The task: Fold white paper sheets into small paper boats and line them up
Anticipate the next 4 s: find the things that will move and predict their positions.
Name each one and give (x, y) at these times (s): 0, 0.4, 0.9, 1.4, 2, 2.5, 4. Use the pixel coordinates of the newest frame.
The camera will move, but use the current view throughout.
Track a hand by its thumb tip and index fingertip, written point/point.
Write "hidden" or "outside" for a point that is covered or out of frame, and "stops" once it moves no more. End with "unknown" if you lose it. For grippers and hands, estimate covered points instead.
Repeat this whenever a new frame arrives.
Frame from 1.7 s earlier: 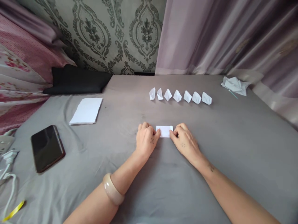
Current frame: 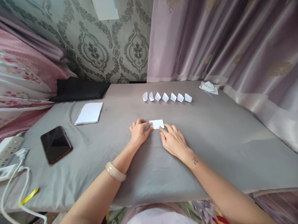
folded white paper sheet: (156, 124) (156, 124) (156, 124) (154, 123) (145, 121) stops
left hand: (152, 128)/(152, 124) (151, 128)/(148, 121) (152, 128)/(149, 125) (147, 128)/(151, 123) (139, 120)/(137, 115) (139, 130)/(145, 128) (141, 126)/(142, 129)
right hand: (162, 133)/(159, 127) (167, 133)/(165, 127) (158, 129)/(156, 118) (156, 124)/(153, 124) (152, 127)/(148, 130) (151, 130)/(147, 126) (151, 122)/(151, 125)

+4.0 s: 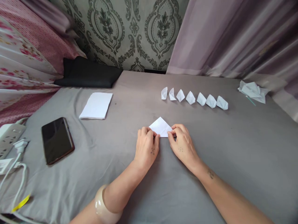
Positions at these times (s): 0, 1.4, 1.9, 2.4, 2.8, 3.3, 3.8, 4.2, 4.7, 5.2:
folded white paper sheet: (161, 128) (161, 128) (162, 129) (160, 137) (160, 136) (162, 137) (163, 131) (165, 131) (168, 133) (168, 133)
left hand: (158, 135)/(157, 138) (157, 135)/(164, 133) (156, 134)/(151, 124) (153, 142)/(155, 139) (160, 149)/(166, 148) (153, 150)/(156, 149) (157, 145)/(163, 140) (157, 138)/(162, 136) (169, 147)/(168, 146) (166, 139)/(164, 141)
right hand: (171, 132)/(170, 135) (169, 141)/(162, 135) (160, 146)/(164, 134) (169, 138)/(162, 135) (169, 138)/(164, 138) (169, 158)/(163, 144) (170, 142)/(164, 132) (174, 141)/(167, 133) (181, 147)/(170, 143) (182, 148)/(172, 145)

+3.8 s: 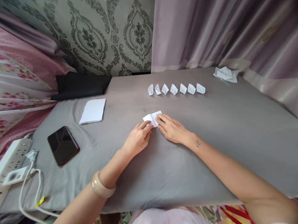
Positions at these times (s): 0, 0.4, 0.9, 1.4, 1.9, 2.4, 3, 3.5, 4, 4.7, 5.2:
folded white paper sheet: (153, 119) (155, 119) (157, 121) (158, 120) (158, 121) (157, 121) (157, 120) (157, 121) (155, 122) (157, 123) (159, 124)
left hand: (149, 132)/(155, 127) (149, 126)/(154, 124) (160, 131)/(160, 132) (157, 126)/(156, 128) (156, 126)/(156, 122) (155, 126)/(155, 121) (154, 125)/(152, 122) (153, 125)/(152, 122) (147, 124)/(148, 118) (152, 135)/(150, 129) (156, 126)/(157, 129)
right hand: (159, 127)/(154, 121) (163, 125)/(157, 121) (169, 129)/(161, 129) (171, 130)/(162, 129) (174, 129)/(161, 128) (171, 130)/(161, 130) (168, 129)/(160, 131) (169, 130)/(160, 132) (168, 130)/(161, 133) (160, 138)/(158, 133) (160, 126)/(161, 129)

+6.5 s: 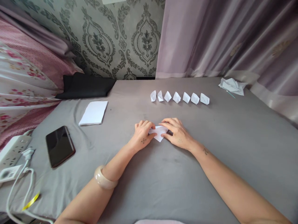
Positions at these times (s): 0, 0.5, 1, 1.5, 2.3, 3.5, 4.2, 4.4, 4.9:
left hand: (155, 133)/(155, 131) (155, 130)/(156, 131) (154, 131)/(156, 132) (152, 131)/(155, 131) (151, 135)/(151, 136) (155, 131)/(151, 134) (156, 132)/(156, 129) (157, 129)/(156, 131) (155, 131)/(153, 134)
right hand: (163, 134)/(158, 126) (161, 131)/(160, 129) (165, 131)/(160, 134) (167, 128)/(164, 129) (169, 132)/(165, 133) (164, 131)/(166, 133) (166, 132)/(163, 131) (169, 128)/(166, 130) (169, 131)/(167, 134)

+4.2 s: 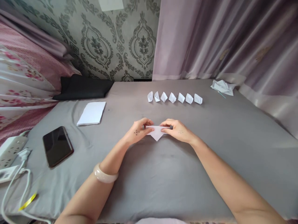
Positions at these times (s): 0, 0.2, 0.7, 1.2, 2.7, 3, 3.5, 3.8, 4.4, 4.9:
folded white paper sheet: (157, 132) (158, 127) (157, 127) (156, 127) (157, 127) (157, 125) (157, 127) (157, 127) (163, 114) (178, 124)
left hand: (153, 129)/(153, 127) (154, 127)/(153, 129) (152, 129)/(151, 132) (150, 129)/(149, 129) (147, 127)/(148, 122) (154, 133)/(156, 132) (145, 137)/(149, 135) (151, 133)/(147, 135) (155, 118)/(156, 121) (174, 121)/(174, 119)
right hand: (162, 129)/(159, 129) (165, 125)/(162, 128) (166, 129)/(163, 132) (165, 129)/(164, 131) (166, 128)/(169, 129) (164, 133)/(155, 128) (158, 135)/(157, 128) (165, 134)/(163, 129) (182, 117)/(174, 119) (178, 124)/(178, 131)

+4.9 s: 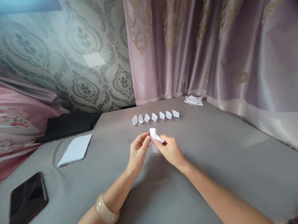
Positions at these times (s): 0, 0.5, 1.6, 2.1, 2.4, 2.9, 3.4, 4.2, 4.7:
folded white paper sheet: (155, 139) (149, 138) (147, 137) (148, 137) (149, 138) (149, 139) (150, 139) (151, 148) (152, 148)
right hand: (154, 140)/(157, 146) (155, 143)/(149, 138) (154, 143)/(146, 132) (153, 142)/(147, 134) (151, 139)/(148, 136) (151, 137)/(148, 138) (151, 138)/(149, 140) (151, 139)/(153, 145) (149, 140)/(149, 140)

